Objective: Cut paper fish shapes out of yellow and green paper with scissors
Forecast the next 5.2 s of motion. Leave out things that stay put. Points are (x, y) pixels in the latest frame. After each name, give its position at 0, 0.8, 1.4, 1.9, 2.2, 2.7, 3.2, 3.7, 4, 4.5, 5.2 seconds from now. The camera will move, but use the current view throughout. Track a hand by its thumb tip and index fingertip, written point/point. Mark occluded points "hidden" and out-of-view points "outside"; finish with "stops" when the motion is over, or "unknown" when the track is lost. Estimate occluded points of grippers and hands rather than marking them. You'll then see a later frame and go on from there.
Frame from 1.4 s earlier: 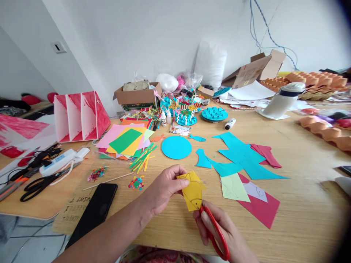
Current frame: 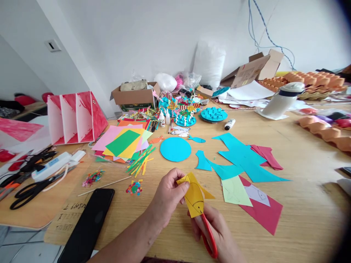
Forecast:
red-handled scissors: (206, 228) (208, 232) (210, 235) (210, 236) (210, 236) (210, 238) (211, 238) (210, 239) (209, 237) (210, 240) (211, 241)
yellow paper with fish drawing: (194, 196) (197, 197) (199, 201) (201, 202) (202, 202) (201, 203) (201, 203) (200, 202) (199, 202) (200, 206) (198, 206)
left hand: (190, 182)/(186, 184) (192, 185)/(188, 188) (192, 189)/(190, 193) (194, 189)/(192, 192) (195, 189)/(192, 192) (195, 189)/(192, 193) (194, 188)/(191, 193) (193, 188)/(191, 193) (192, 187)/(191, 193) (195, 190)/(192, 197) (194, 188)/(192, 197)
right hand: (189, 212)/(193, 227) (190, 213)/(188, 224) (193, 213)/(185, 224) (195, 214)/(187, 223) (195, 214)/(194, 232) (195, 213)/(194, 232) (192, 216)/(196, 233) (192, 217)/(200, 235) (192, 218)/(200, 235) (195, 217)/(198, 237) (193, 217)/(205, 244)

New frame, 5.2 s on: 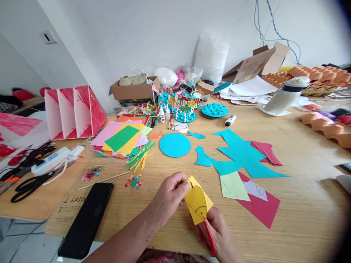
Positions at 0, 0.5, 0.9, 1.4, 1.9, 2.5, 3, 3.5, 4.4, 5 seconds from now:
red-handled scissors: (208, 233) (208, 234) (209, 235) (210, 235) (210, 234) (210, 234) (206, 222) (206, 216) (210, 191) (216, 181)
yellow paper with fish drawing: (196, 200) (195, 203) (197, 204) (197, 206) (195, 207) (194, 211) (189, 206) (174, 184) (187, 198) (181, 177)
yellow paper offcut: hidden hidden hidden hidden hidden (208, 206) (206, 200) (198, 195) stops
left hand: (193, 182)/(190, 191) (192, 184)/(188, 193) (193, 185)/(190, 194) (193, 186)/(189, 195) (192, 187)/(187, 196) (195, 191)/(189, 198) (192, 187)/(187, 194) (172, 176)/(170, 174) (185, 205)/(194, 188) (167, 173)/(175, 173)
right hand: (190, 211)/(202, 236) (190, 211)/(199, 234) (191, 211)/(197, 235) (192, 212)/(200, 240) (190, 213)/(201, 236) (190, 213)/(190, 230) (193, 205)/(192, 222) (201, 201)/(196, 224) (193, 194)/(199, 195) (194, 177)/(201, 177)

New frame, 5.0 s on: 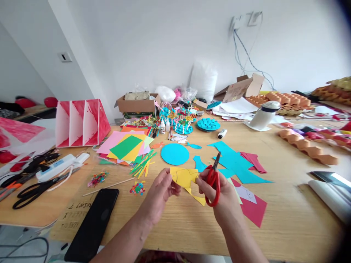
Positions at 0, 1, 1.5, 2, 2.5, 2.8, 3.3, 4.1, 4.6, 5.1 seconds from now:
red-handled scissors: (213, 180) (198, 167) (202, 169) (207, 168) (196, 200) (196, 201) (196, 204) stops
yellow paper with fish drawing: (184, 178) (170, 165) (179, 176) (184, 181) (189, 179) (189, 181) (191, 183) stops
left hand: (173, 174)/(179, 176) (182, 164)/(182, 167) (176, 163)/(180, 165) (190, 169)/(186, 168) (188, 162)/(184, 169) (188, 163)/(184, 169) (191, 165)/(185, 171) stops
right hand: (195, 178)/(200, 178) (182, 168)/(188, 165) (190, 173)/(194, 174) (196, 165)/(197, 171) (188, 183)/(186, 197) (187, 184)/(186, 201) (188, 186)/(186, 203) (188, 187)/(188, 210) (187, 188)/(188, 209) (188, 188)/(188, 206)

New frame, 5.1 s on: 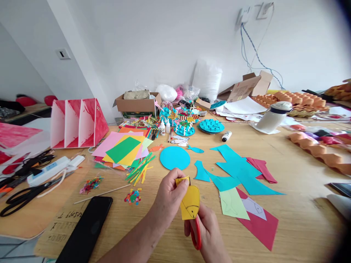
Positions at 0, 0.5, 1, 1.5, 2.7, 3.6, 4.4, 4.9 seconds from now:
red-handled scissors: (196, 226) (197, 227) (198, 228) (198, 227) (212, 202) (212, 176) (182, 209) (180, 205)
yellow paper with fish drawing: (190, 201) (191, 202) (191, 203) (191, 203) (175, 206) (179, 172) (159, 171) (162, 173)
left hand: (189, 179)/(184, 186) (191, 181)/(187, 188) (191, 182)/(187, 188) (192, 182)/(186, 188) (183, 191)/(181, 191) (189, 194)/(189, 180) (169, 168)/(171, 175) (171, 168)/(173, 168)
right hand: (187, 204)/(187, 224) (188, 204)/(187, 224) (189, 204)/(189, 225) (189, 204)/(188, 223) (195, 199)/(198, 201) (194, 173)/(200, 173) (175, 197)/(176, 217) (172, 194)/(173, 214)

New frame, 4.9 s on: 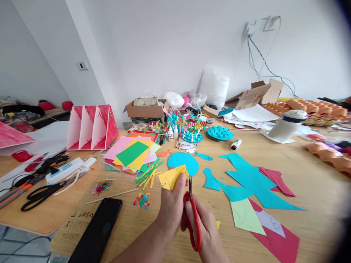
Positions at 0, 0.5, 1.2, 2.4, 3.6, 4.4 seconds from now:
red-handled scissors: (192, 212) (194, 211) (196, 213) (198, 219) stops
yellow paper with fish drawing: (173, 178) (176, 179) (178, 180) (179, 177) (181, 178) (182, 178)
left hand: (182, 173)/(184, 174) (185, 175)/(187, 174) (187, 177)/(189, 176) (188, 179)/(191, 178) (191, 179)/(196, 178) (191, 181)/(194, 180)
right hand: (184, 200)/(185, 220) (187, 200)/(188, 220) (189, 203)/(190, 223) (192, 207)/(194, 230) (192, 209)/(195, 232) (193, 210)/(197, 233)

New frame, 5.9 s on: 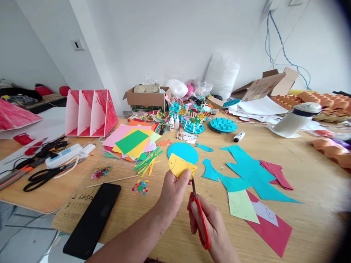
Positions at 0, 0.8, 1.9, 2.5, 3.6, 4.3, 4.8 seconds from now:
red-handled scissors: (198, 211) (199, 211) (198, 212) (198, 213) (200, 213) (212, 220) (212, 221)
yellow paper with fish drawing: (180, 166) (182, 167) (182, 168) (182, 168) (182, 169) (183, 186) (181, 196)
left hand: (190, 169)/(193, 174) (190, 170)/(194, 176) (191, 173)/(193, 177) (191, 174)/(193, 177) (191, 174)/(193, 176) (183, 185)/(196, 179) (193, 189)/(189, 189)
right hand: (191, 198)/(195, 220) (192, 199)/(195, 221) (191, 201)/(197, 222) (191, 204)/(197, 222) (193, 203)/(198, 222) (203, 216)/(218, 232) (202, 214)/(214, 232)

